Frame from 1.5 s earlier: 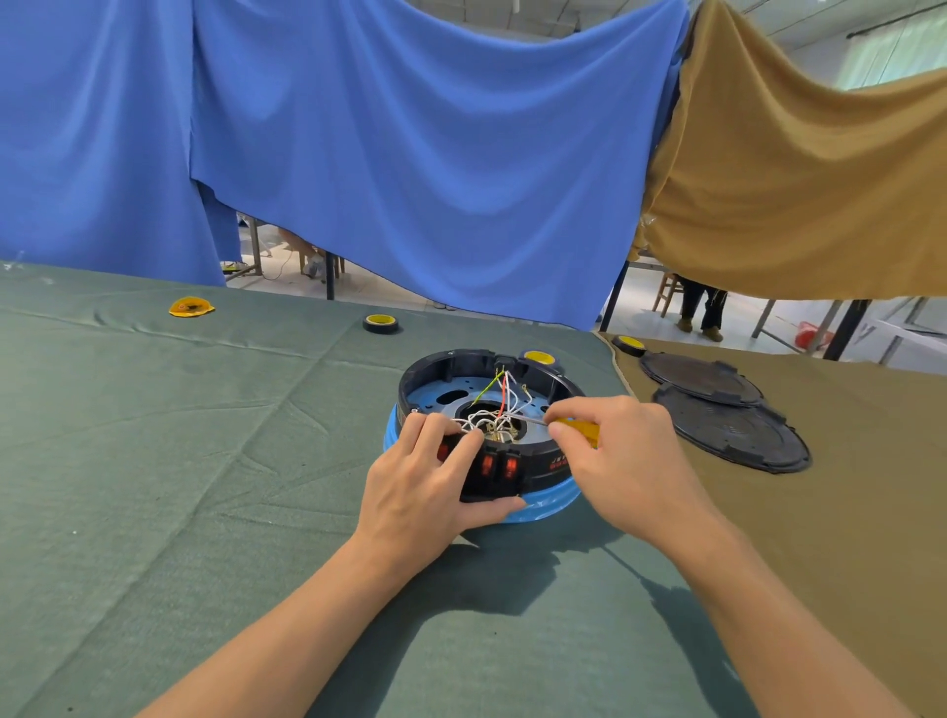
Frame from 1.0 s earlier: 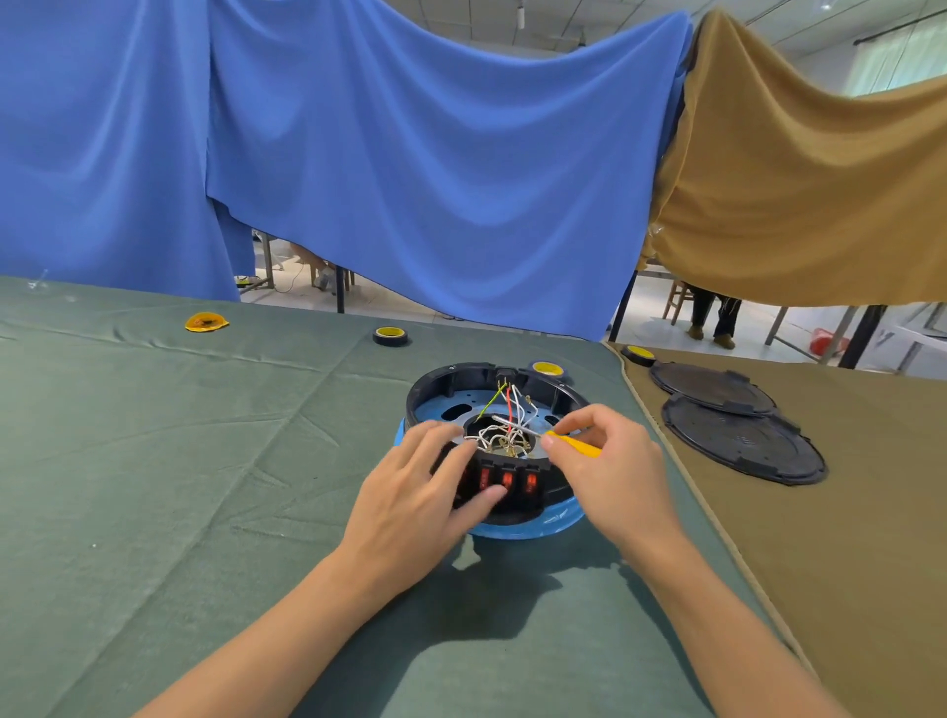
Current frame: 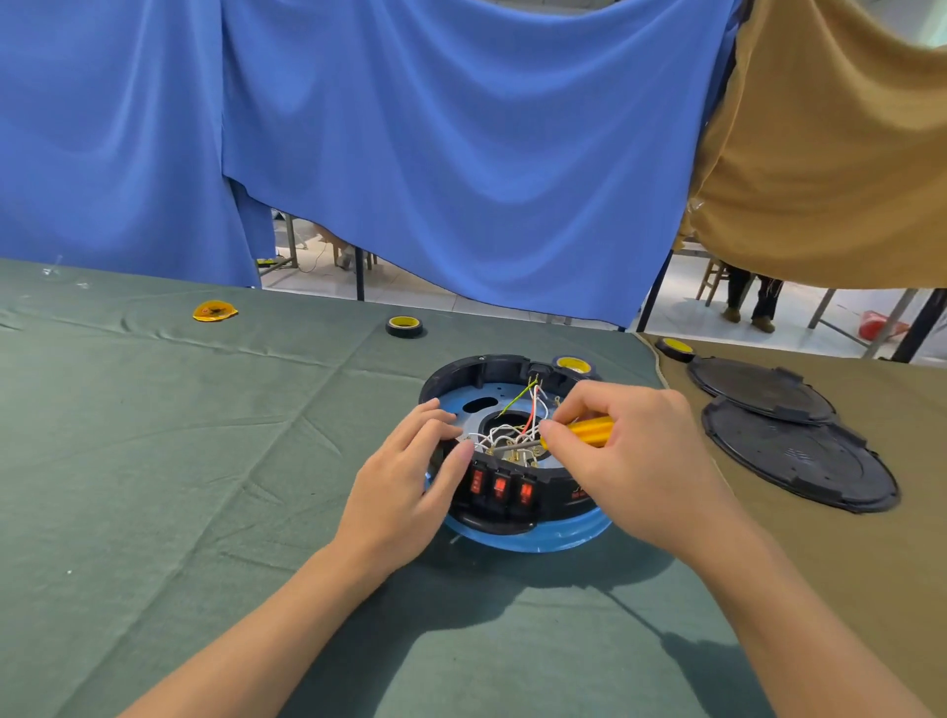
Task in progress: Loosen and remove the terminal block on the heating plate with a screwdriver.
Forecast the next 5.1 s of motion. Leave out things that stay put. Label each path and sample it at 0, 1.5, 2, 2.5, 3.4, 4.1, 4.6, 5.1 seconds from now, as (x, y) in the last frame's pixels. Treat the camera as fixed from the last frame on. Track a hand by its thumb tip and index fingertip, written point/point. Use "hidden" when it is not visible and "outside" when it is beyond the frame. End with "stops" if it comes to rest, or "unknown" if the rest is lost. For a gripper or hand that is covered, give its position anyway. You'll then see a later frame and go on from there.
black and blue heating plate body: (512, 449) (511, 450) (514, 451) (514, 448) (525, 475) (536, 498) (518, 506) (508, 505)
yellow-handled screwdriver: (570, 434) (564, 433) (544, 437) (545, 434) (545, 429) (545, 400) (516, 405) (512, 416)
left hand: (466, 440)/(463, 438) (463, 436)/(472, 443) (462, 436)/(471, 445) (461, 435)/(469, 449) (439, 429)/(459, 385) (439, 425)/(451, 398) (441, 422)/(469, 403) (443, 424)/(473, 404)
right hand: (540, 419)/(552, 442) (535, 412)/(550, 440) (550, 416)/(552, 435) (548, 465)/(563, 483) (533, 421)/(528, 417) (547, 361)/(551, 414) (505, 376)/(524, 432) (498, 391)/(526, 435)

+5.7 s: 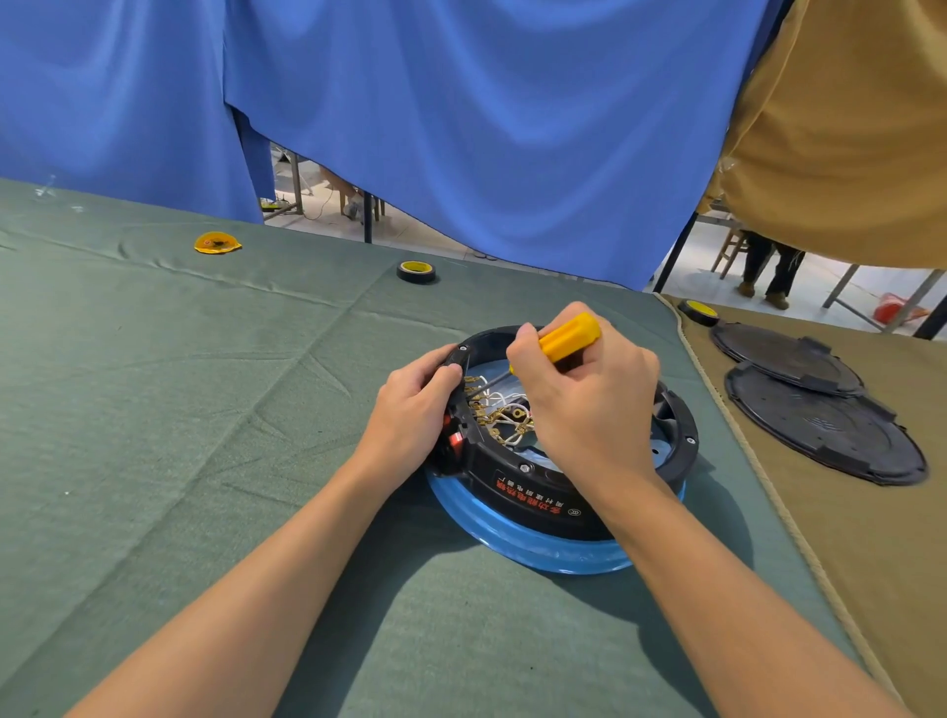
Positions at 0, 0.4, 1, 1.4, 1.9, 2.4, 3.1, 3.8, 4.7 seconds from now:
black and blue heating plate body: (536, 456) (525, 483) (555, 460) (554, 458) (537, 480) (555, 450) (529, 456) stops
yellow-handled screwdriver: (543, 348) (518, 381) (494, 319) (463, 287) (410, 318) (530, 308) (540, 350) stops
left hand: (458, 364)/(491, 350) (458, 362)/(491, 350) (463, 362)/(489, 368) (461, 363)/(489, 372) (460, 372)/(459, 389) (461, 367)/(495, 350) (460, 365)/(486, 346) stops
right hand: (526, 322)/(551, 375) (489, 350)/(514, 389) (464, 314)/(507, 338) (439, 289)/(481, 302) (404, 318)/(429, 317) (508, 301)/(544, 327) (521, 323)/(547, 376) stops

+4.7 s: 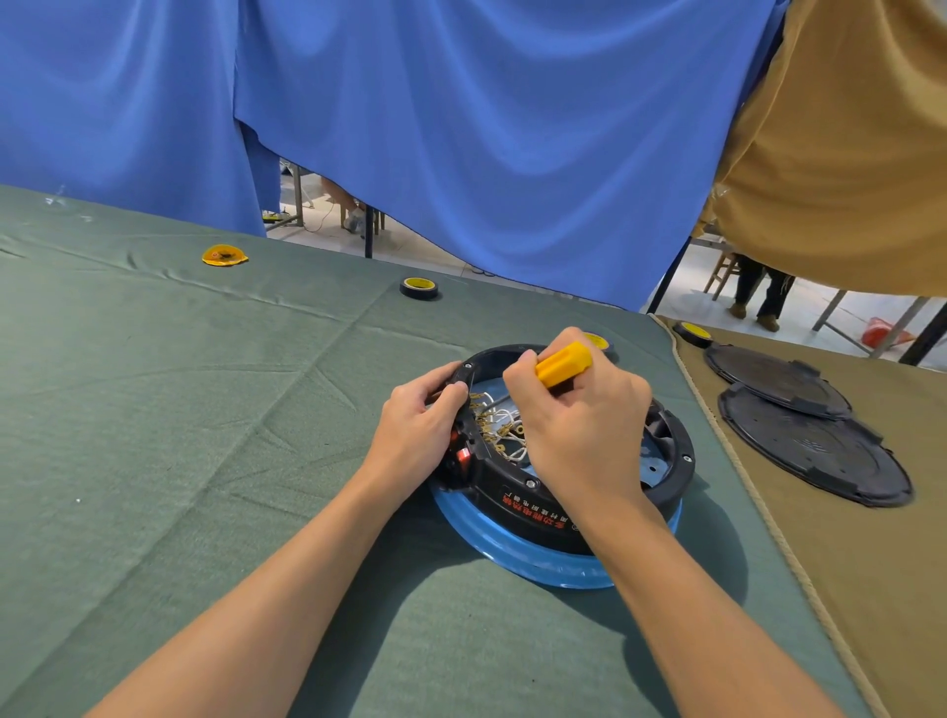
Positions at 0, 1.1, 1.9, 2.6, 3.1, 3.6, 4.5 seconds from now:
black and blue heating plate body: (530, 474) (534, 470) (532, 476) (557, 466) (601, 447) (524, 467) (505, 482)
yellow-handled screwdriver: (545, 373) (558, 363) (534, 356) (502, 326) (458, 443) (559, 390) (527, 418)
right hand: (524, 350)/(549, 398) (539, 343)/(557, 393) (512, 332)/(535, 383) (480, 319)/(514, 347) (471, 424)/(473, 426) (526, 361)/(558, 359) (507, 395)/(533, 416)

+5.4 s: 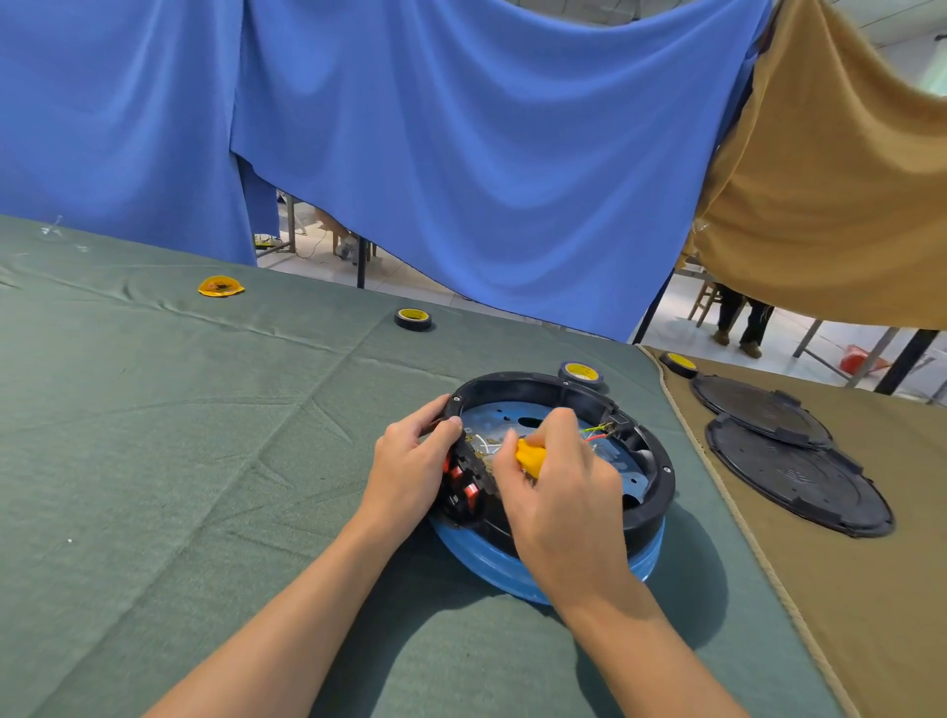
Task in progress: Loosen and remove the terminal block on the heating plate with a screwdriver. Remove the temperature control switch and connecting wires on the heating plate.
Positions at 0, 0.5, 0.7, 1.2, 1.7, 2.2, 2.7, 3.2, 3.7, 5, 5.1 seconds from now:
black and blue heating plate body: (500, 512) (545, 487) (553, 487) (556, 528) (552, 538) (556, 537) (557, 535) (509, 519) (489, 514) stops
yellow-handled screwdriver: (527, 456) (639, 369) (654, 324) (568, 388) (519, 432) (563, 368) (673, 315) (814, 468) (703, 499) (620, 400) (616, 404)
long white wire with brass terminals: hidden hidden hidden hidden (506, 490) (534, 446) (599, 392) (768, 532) (684, 563) (703, 567) (703, 567)
left hand: (463, 418)/(490, 397) (462, 415)/(487, 397) (456, 416)/(486, 398) (459, 432)/(487, 411) (456, 431)/(483, 414) (458, 430)/(490, 414) (454, 431)/(490, 411) (409, 428)/(440, 410) (390, 424)/(411, 398) (392, 425)/(417, 394) (393, 423)/(417, 389)
right hand: (505, 434)/(528, 455) (608, 351)/(619, 358) (643, 315)/(665, 324) (527, 401)/(546, 422) (487, 464)/(495, 469) (519, 385)/(520, 388) (611, 312)/(621, 322) (747, 482)/(753, 484) (668, 513)/(681, 521) (637, 320)/(632, 351) (629, 335)/(631, 366)

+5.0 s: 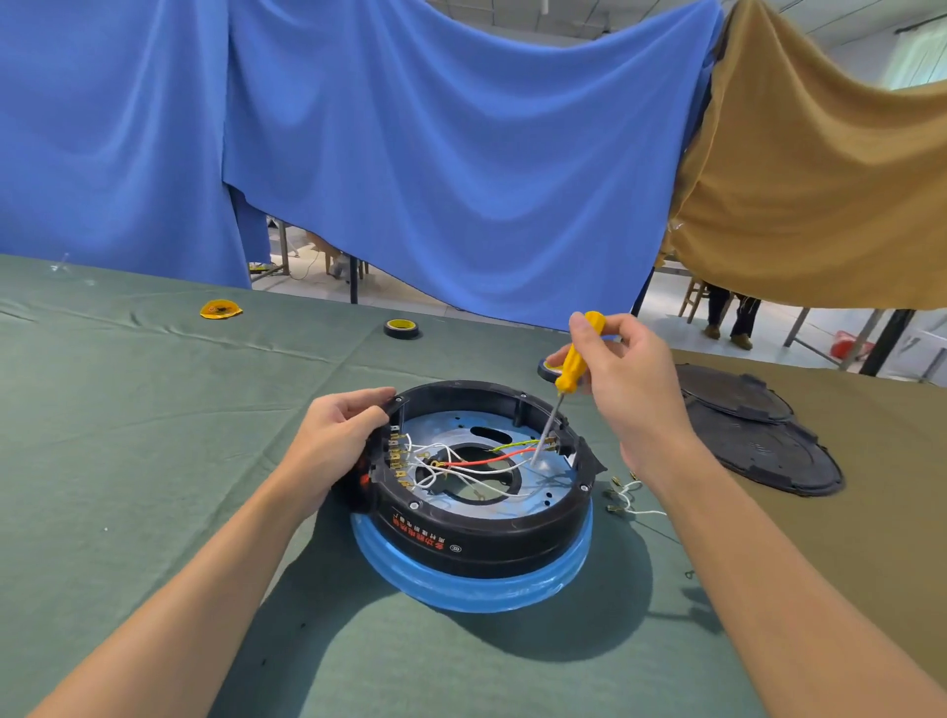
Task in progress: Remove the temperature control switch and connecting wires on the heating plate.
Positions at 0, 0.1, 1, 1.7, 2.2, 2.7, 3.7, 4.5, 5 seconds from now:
black and blue heating plate body: (475, 493) (475, 494) (469, 508) (438, 519) (437, 514) (422, 515) (452, 507) (446, 512) (514, 489)
yellow-handled screwdriver: (568, 379) (564, 383) (455, 433) (431, 457) (440, 455) (421, 447) (458, 450) (446, 464) (446, 458)
left hand: (380, 418)/(401, 390) (381, 417)/(401, 386) (386, 413)/(414, 384) (391, 419)/(415, 385) (391, 418)/(412, 384) (391, 417)/(413, 381) (389, 418)/(412, 384) (394, 420)/(415, 395) (404, 415)/(414, 396)
right hand: (576, 311)/(575, 338) (570, 324)/(575, 350) (452, 417)/(452, 432) (417, 439)/(439, 467) (430, 443)/(447, 470) (418, 452)/(428, 470) (447, 436)/(451, 471) (428, 449)/(456, 492) (380, 448)/(382, 398)

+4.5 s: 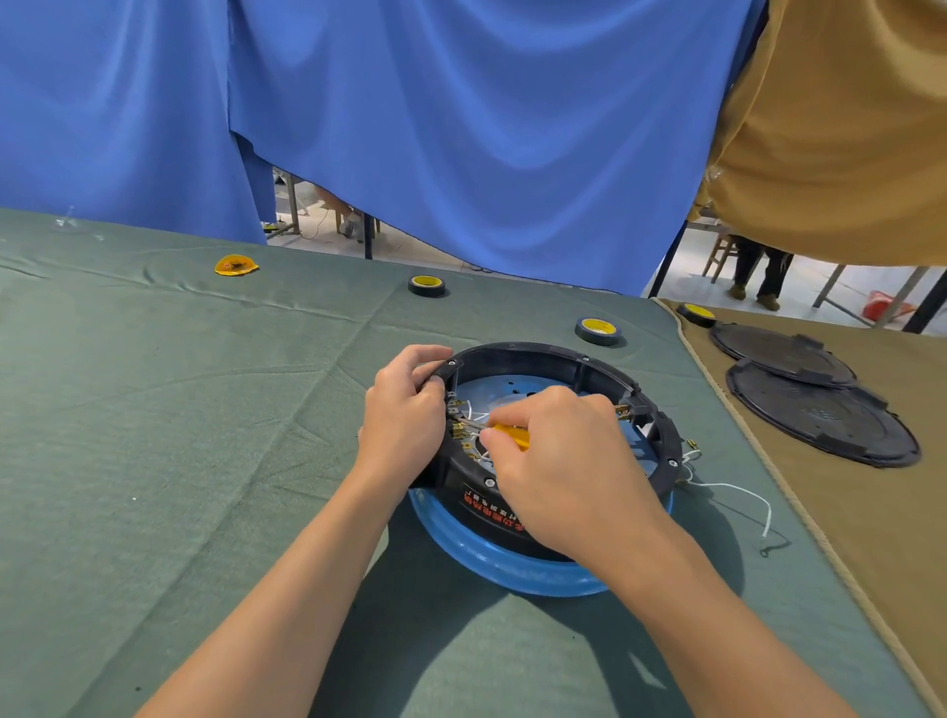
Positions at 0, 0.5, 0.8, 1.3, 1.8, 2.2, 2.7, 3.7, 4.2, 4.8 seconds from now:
black and blue heating plate body: (496, 483) (577, 461) (496, 472) (529, 471) (532, 470) (537, 465) (526, 478) (522, 483) (515, 469) (526, 471)
yellow-handled screwdriver: (509, 434) (508, 427) (508, 423) (536, 419) (544, 415) (592, 403) (566, 430) (543, 377) (781, 419) (778, 447)
short white wire with brass terminals: hidden hidden hidden hidden hidden hidden hidden (511, 398) (714, 430) (721, 456)
left hand: (436, 383)/(459, 355) (452, 378)/(461, 357) (437, 384)/(460, 359) (402, 382)/(435, 382) (412, 404)/(438, 391) (407, 397)/(433, 384) (390, 371)/(405, 395) (446, 388)/(442, 367) (438, 361)/(430, 360) (443, 418)/(421, 399)
right hand: (486, 416)/(524, 466) (432, 416)/(431, 358) (494, 418)/(510, 441) (520, 403)/(509, 406) (533, 398)/(529, 412) (581, 392)/(576, 398) (557, 408)/(552, 413) (549, 391)/(527, 379) (731, 437)/(740, 432) (756, 458)/(751, 455)

